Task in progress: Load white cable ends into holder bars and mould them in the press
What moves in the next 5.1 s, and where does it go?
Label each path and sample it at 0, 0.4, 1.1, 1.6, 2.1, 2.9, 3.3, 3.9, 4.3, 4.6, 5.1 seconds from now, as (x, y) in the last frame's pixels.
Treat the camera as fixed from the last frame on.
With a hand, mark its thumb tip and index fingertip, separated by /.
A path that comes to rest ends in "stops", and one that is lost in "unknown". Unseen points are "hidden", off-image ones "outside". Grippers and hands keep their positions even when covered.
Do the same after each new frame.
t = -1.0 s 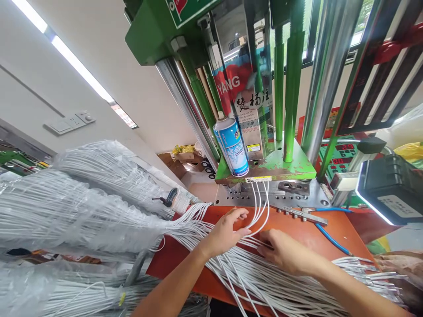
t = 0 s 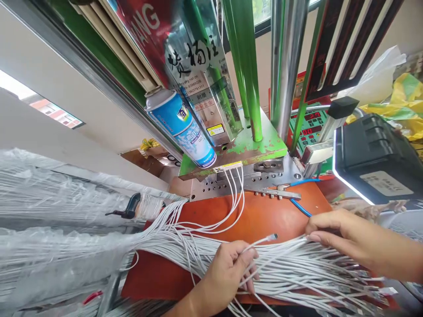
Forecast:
steel holder bar: (274, 193) (274, 193) (267, 201) (266, 203) (268, 202) (267, 204) (269, 204) (270, 209) (270, 208) (270, 208) (266, 209)
bunch of four white cables: (250, 251) (271, 248) (257, 221) (265, 227) (263, 230) (258, 231) (260, 232) (254, 249) (256, 248) (257, 245) (256, 242)
left hand: (254, 247)/(256, 267) (289, 250)/(291, 261) (271, 212)/(265, 217) (282, 216)/(275, 225) (274, 212)/(267, 222) (262, 207)/(260, 214) (262, 209)/(260, 217) (261, 208)/(261, 217) outside outside (254, 209)/(254, 218)
right hand: (305, 232)/(312, 245) (274, 226)/(279, 233) (286, 213)/(284, 215) (282, 217)/(283, 222) (283, 216)/(283, 220) (283, 217)/(280, 219) (284, 216)/(282, 218) (282, 226)/(279, 219) (281, 218)/(281, 214) (281, 219)/(281, 216) (282, 220)/(279, 217)

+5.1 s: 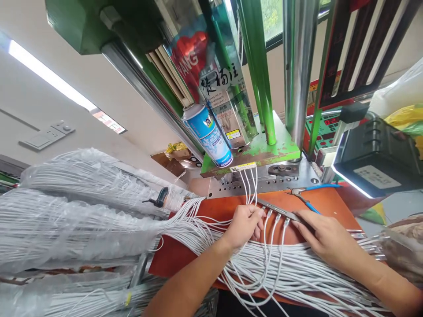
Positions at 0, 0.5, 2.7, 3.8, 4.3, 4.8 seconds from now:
steel holder bar: (280, 211) (280, 216) (275, 223) stops
bunch of four white cables: (249, 187) (249, 187) (248, 183) (264, 221) (266, 233) (262, 239)
bunch of four white cables: (268, 238) (266, 240) (263, 249) stops
white plastic moulding runner: hidden hidden hidden (269, 205) (389, 232) hidden
left hand: (267, 209)/(268, 218) (264, 208)/(266, 219) (244, 161)/(252, 169) (259, 229)/(257, 246) (245, 221)/(255, 222) (241, 223)/(251, 218)
right hand: (296, 222)/(293, 220) (295, 231)/(290, 226) (248, 147)/(249, 141) (280, 203)/(266, 195) (372, 215)/(372, 229) unknown

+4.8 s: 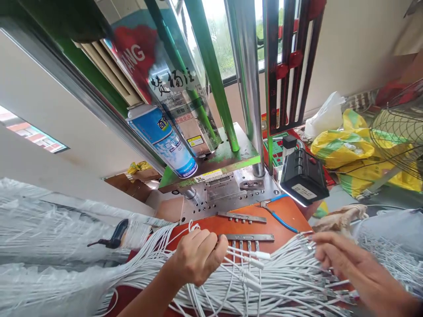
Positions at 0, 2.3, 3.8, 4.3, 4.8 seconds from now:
bunch of four white cables: (242, 271) (226, 218) (223, 206) stops
left hand: (216, 247)/(225, 239) (223, 193)/(221, 180) unknown

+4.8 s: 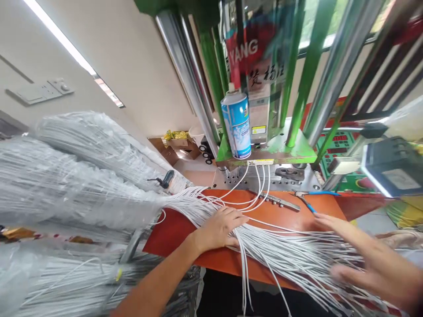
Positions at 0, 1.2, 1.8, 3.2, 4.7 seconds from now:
steel holder bar: (274, 200) (274, 200) (275, 201) (283, 205) (285, 214)
bunch of four white cables: hidden (291, 247) (272, 217) (270, 220) (268, 227)
left hand: (242, 245)/(247, 224) (293, 248)/(292, 270) (288, 207)/(280, 214) (281, 205)/(276, 216) (273, 206)/(268, 213)
right hand: (313, 253)/(302, 219) (310, 251)/(321, 262) (292, 208)/(286, 209) (289, 213)/(290, 220) (295, 227)/(291, 223)

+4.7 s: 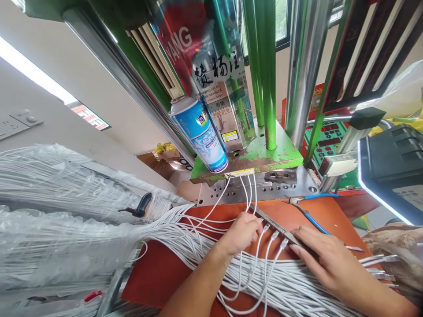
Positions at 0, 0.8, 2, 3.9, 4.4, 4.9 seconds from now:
steel holder bar: (281, 231) (282, 226) (273, 226) (274, 230) stops
bunch of four white cables: (245, 194) (245, 194) (245, 194) (243, 185) (245, 181) (238, 177)
bunch of four white cables: (261, 254) (265, 248) (266, 243) (264, 254) stops
left hand: (265, 222)/(260, 233) (263, 222)/(256, 232) (278, 252)/(278, 257) (249, 197)/(239, 187) (250, 196)/(239, 183) (245, 181)/(234, 168)

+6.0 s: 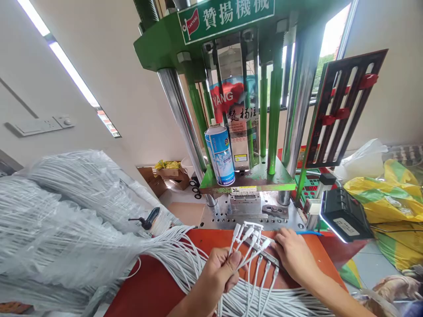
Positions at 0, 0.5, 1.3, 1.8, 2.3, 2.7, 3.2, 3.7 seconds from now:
steel holder bar: (264, 253) (264, 253) (264, 253) (264, 253) (266, 254) (265, 241) hidden hidden
bunch of four white cables: (245, 249) (259, 270) (268, 295) (266, 307) (183, 217) (196, 224) hidden hidden
bunch of four white cables: (261, 282) (261, 282) (261, 282) (261, 282) (261, 282) (263, 272) (246, 204) (247, 216)
white plastic moulding runner: (253, 226) (344, 260) hidden hidden hidden hidden hidden hidden
left hand: (241, 250)/(244, 270) (258, 270)/(246, 285) (255, 282)/(264, 276) (252, 302)/(266, 289) (202, 226)/(182, 210) outside/(259, 301) (255, 215)/(249, 222) (245, 206)/(248, 198)
right hand: (273, 236)/(276, 244) (347, 249)/(331, 250) (302, 292)/(293, 291) (308, 309)/(296, 298) (287, 268)/(280, 265) (284, 250)/(281, 249) unknown

